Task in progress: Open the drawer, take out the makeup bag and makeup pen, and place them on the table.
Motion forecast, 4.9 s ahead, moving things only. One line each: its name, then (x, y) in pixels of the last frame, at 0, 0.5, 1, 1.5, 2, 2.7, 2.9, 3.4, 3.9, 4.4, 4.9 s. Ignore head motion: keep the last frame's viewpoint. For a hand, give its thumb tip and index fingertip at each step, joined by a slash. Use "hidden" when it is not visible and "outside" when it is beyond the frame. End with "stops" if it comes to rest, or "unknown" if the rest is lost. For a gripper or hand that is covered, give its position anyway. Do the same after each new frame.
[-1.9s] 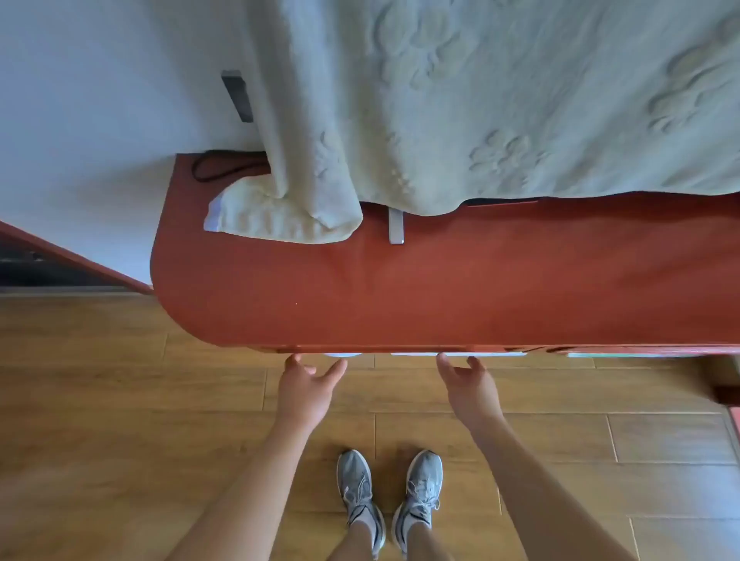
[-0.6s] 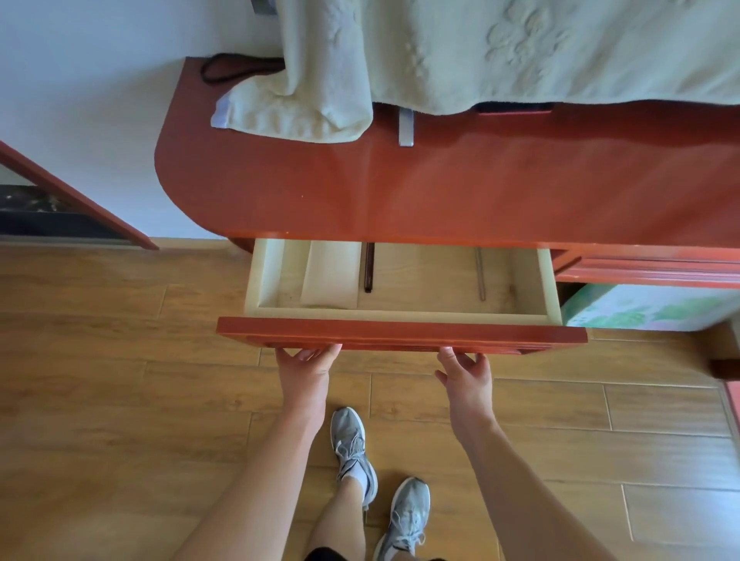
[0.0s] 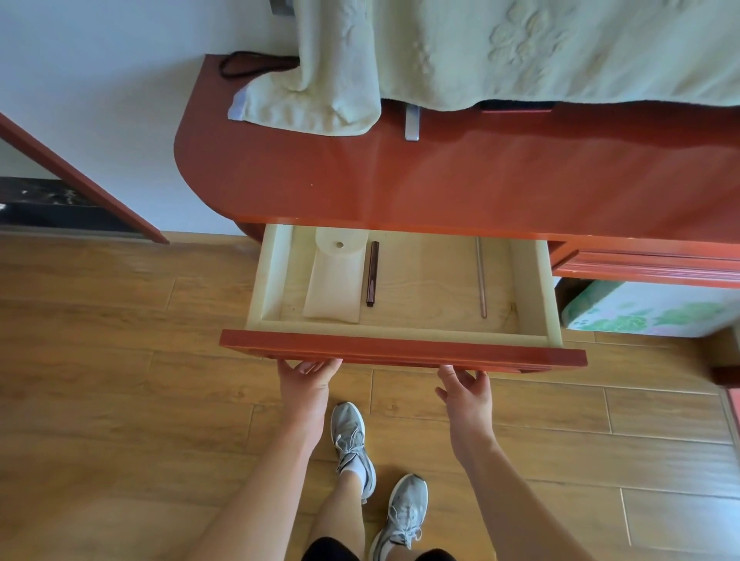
cream makeup pouch: (336, 274) (336, 274) (336, 274) (336, 274) (336, 274) (345, 271) (342, 273) (332, 273) (347, 246) (367, 157) (370, 156)
left hand: (343, 356)/(302, 345) (337, 378)/(277, 354) (343, 334)/(316, 293) (340, 262)/(327, 232) (337, 278)/(328, 249) (330, 281)/(328, 237) (327, 279)/(321, 238) (317, 275)/(304, 237) (329, 240)/(336, 214) (353, 166)/(354, 140) (358, 168)/(355, 142)
right hand: (442, 366)/(451, 366) (458, 387)/(498, 369) (494, 357)/(513, 315) (450, 246)/(467, 211) (441, 222)/(452, 201) (443, 232)/(451, 208) (443, 230)/(451, 207) (442, 220)/(449, 199) (444, 222)/(450, 204) (443, 238)/(451, 211) (442, 238)/(451, 211)

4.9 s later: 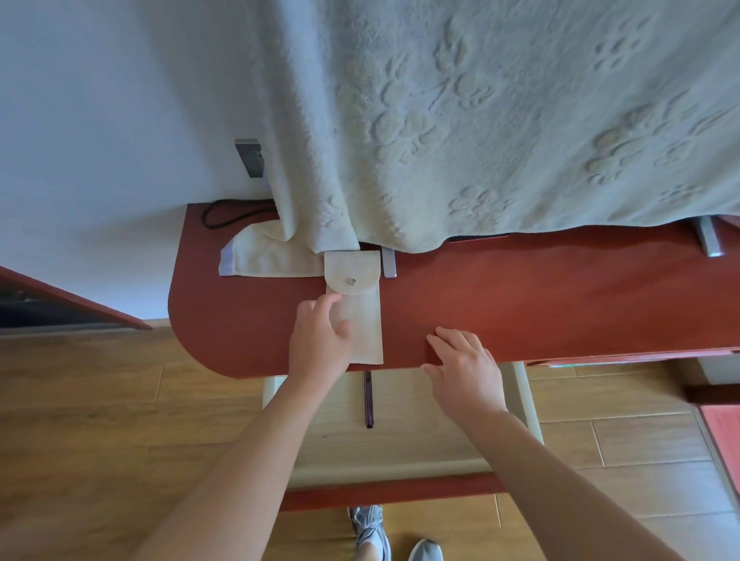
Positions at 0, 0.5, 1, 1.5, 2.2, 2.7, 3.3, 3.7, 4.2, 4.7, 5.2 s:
dark makeup pen: (369, 399) (369, 399) (369, 399) (369, 399) (369, 399) (373, 386) (386, 411) (399, 424) (437, 339) (455, 294) (453, 289)
thin silver makeup pencil: (465, 379) (465, 379) (465, 379) (465, 379) (465, 379) (462, 380) (478, 390) (505, 416) (519, 329) (497, 287) (483, 288)
left hand: (346, 321)/(339, 295) (364, 331)/(332, 299) (362, 328)/(332, 300) (386, 378)/(371, 357) (383, 391)/(369, 365) (368, 399)/(372, 381) (383, 427)/(393, 413) (395, 439)/(403, 410) (442, 351)/(431, 329) (461, 301)/(451, 284) (463, 296)/(453, 285)
right hand: (429, 371)/(434, 343) (428, 367)/(433, 340) (429, 368)/(433, 341) (460, 393)/(467, 365) (461, 386)/(465, 369) (471, 387)/(460, 362) (489, 417)/(492, 422) (523, 454)/(530, 470) (536, 360)/(530, 367) (514, 309)/(503, 309) (491, 306)/(483, 293)

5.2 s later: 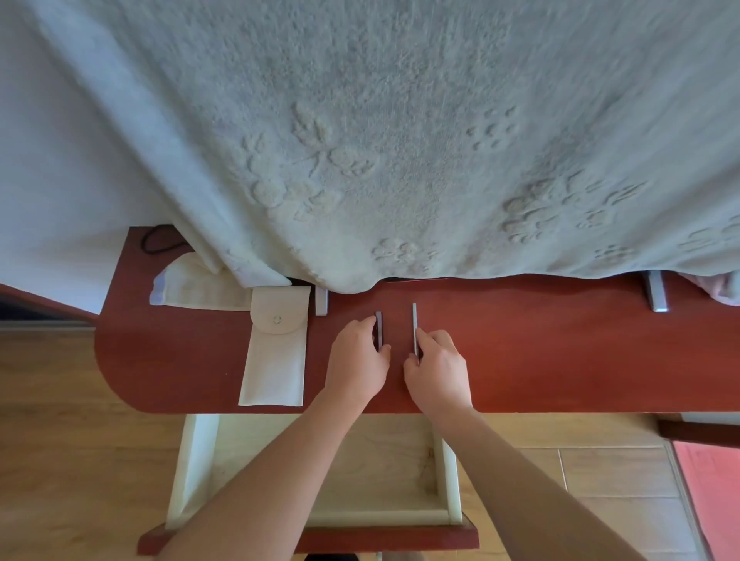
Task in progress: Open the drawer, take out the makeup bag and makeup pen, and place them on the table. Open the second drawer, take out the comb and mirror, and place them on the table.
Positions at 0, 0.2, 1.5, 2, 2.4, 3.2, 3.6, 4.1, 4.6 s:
red-fronted wooden drawer: (330, 480) (330, 480) (330, 480) (330, 480) (316, 481) (317, 450) (316, 436) (312, 446) (312, 435)
thin silver makeup pencil: (415, 332) (415, 332) (413, 350) stops
left hand: (388, 342)/(380, 329) (388, 340)/(379, 322) (338, 405)/(324, 364) (267, 548)/(265, 486) (260, 554)/(261, 514) (262, 485)/(265, 461) (269, 453)/(265, 427) (257, 453)/(226, 390) (255, 441)/(228, 394)
right hand: (418, 353)/(413, 338) (415, 353)/(414, 335) (404, 411)/(413, 373) (368, 551)/(381, 498) (374, 556)/(378, 527) (380, 485)/(382, 475) (378, 457)/(382, 445) (380, 451)/(411, 392) (384, 438)/(403, 393)

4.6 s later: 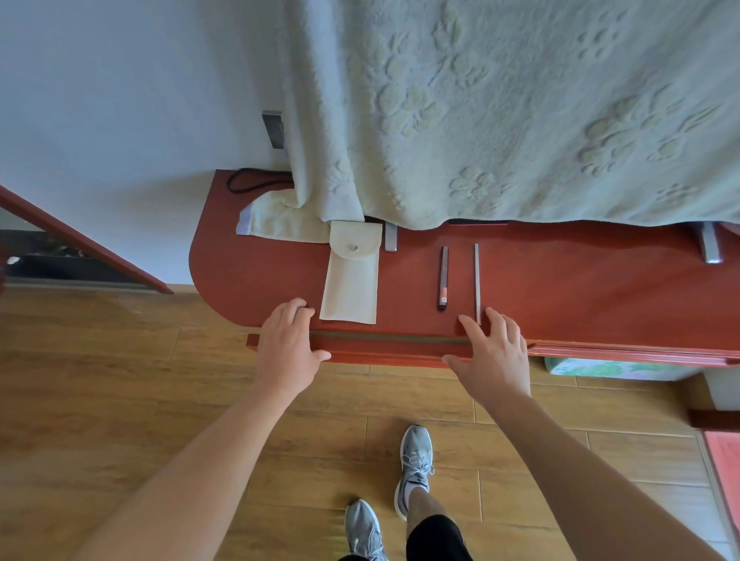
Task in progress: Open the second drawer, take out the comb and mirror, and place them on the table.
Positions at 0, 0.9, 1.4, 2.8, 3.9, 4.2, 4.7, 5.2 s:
left hand: (330, 356)/(307, 313) (329, 335)/(308, 317) (330, 345)/(311, 309) (368, 412)/(354, 384) outside/(708, 410) outside outside (723, 370)/(677, 335)
right hand: (447, 361)/(466, 322) (456, 342)/(470, 321) (456, 350)/(471, 322) (552, 441)/(555, 398) outside outside outside outside

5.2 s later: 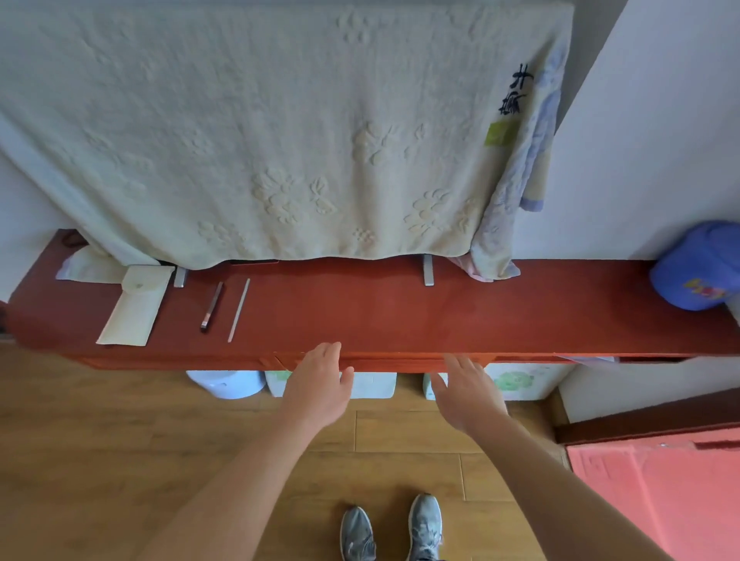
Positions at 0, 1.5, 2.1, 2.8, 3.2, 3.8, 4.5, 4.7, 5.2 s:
red-fronted wooden drawer: (382, 364) (396, 367) (388, 382) (390, 407) (389, 408) stops
left hand: (348, 360)/(336, 337) (366, 362)/(337, 354) (364, 396)/(329, 388) (362, 460)/(319, 450) (361, 465)/(314, 462) (358, 502)/(323, 471) (355, 445)/(340, 412) (355, 418)/(344, 388) (366, 390)/(356, 366)
right hand: (436, 369)/(443, 363) (420, 367)/(425, 370) (421, 402)/(425, 407) (426, 462)/(431, 468) (426, 465)/(438, 466) (438, 506)/(464, 474) (442, 450)/(446, 419) (432, 424)/(436, 397) (414, 398)/(421, 379)

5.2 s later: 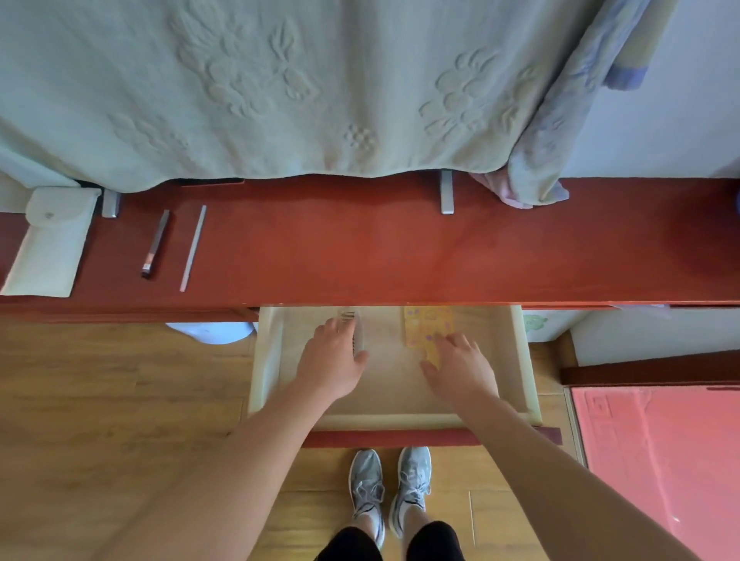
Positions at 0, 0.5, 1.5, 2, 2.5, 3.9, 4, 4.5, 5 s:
beige comb: (355, 333) (355, 333) (355, 337) (343, 350) (340, 295) (356, 234) (355, 233) (355, 234) (351, 248)
yellow hand mirror: (428, 329) (428, 329) (428, 328) (434, 345) (431, 288) (412, 222) (412, 221) (413, 221) (413, 233)
left hand: (365, 347)/(352, 318) (363, 353)/(355, 320) (354, 356)/(352, 323) (345, 378)/(340, 348) (338, 330)/(334, 310) (365, 259)/(350, 230) (366, 258)/(350, 230) (368, 259)/(349, 231) (357, 335)/(336, 288)
right hand: (426, 357)/(433, 333) (423, 361)/(430, 337) (434, 359)/(430, 327) (439, 388)/(434, 353) (437, 339)/(433, 293) (415, 263)/(413, 235) (414, 263)/(412, 235) (411, 259)/(417, 230) (432, 347)/(444, 306)

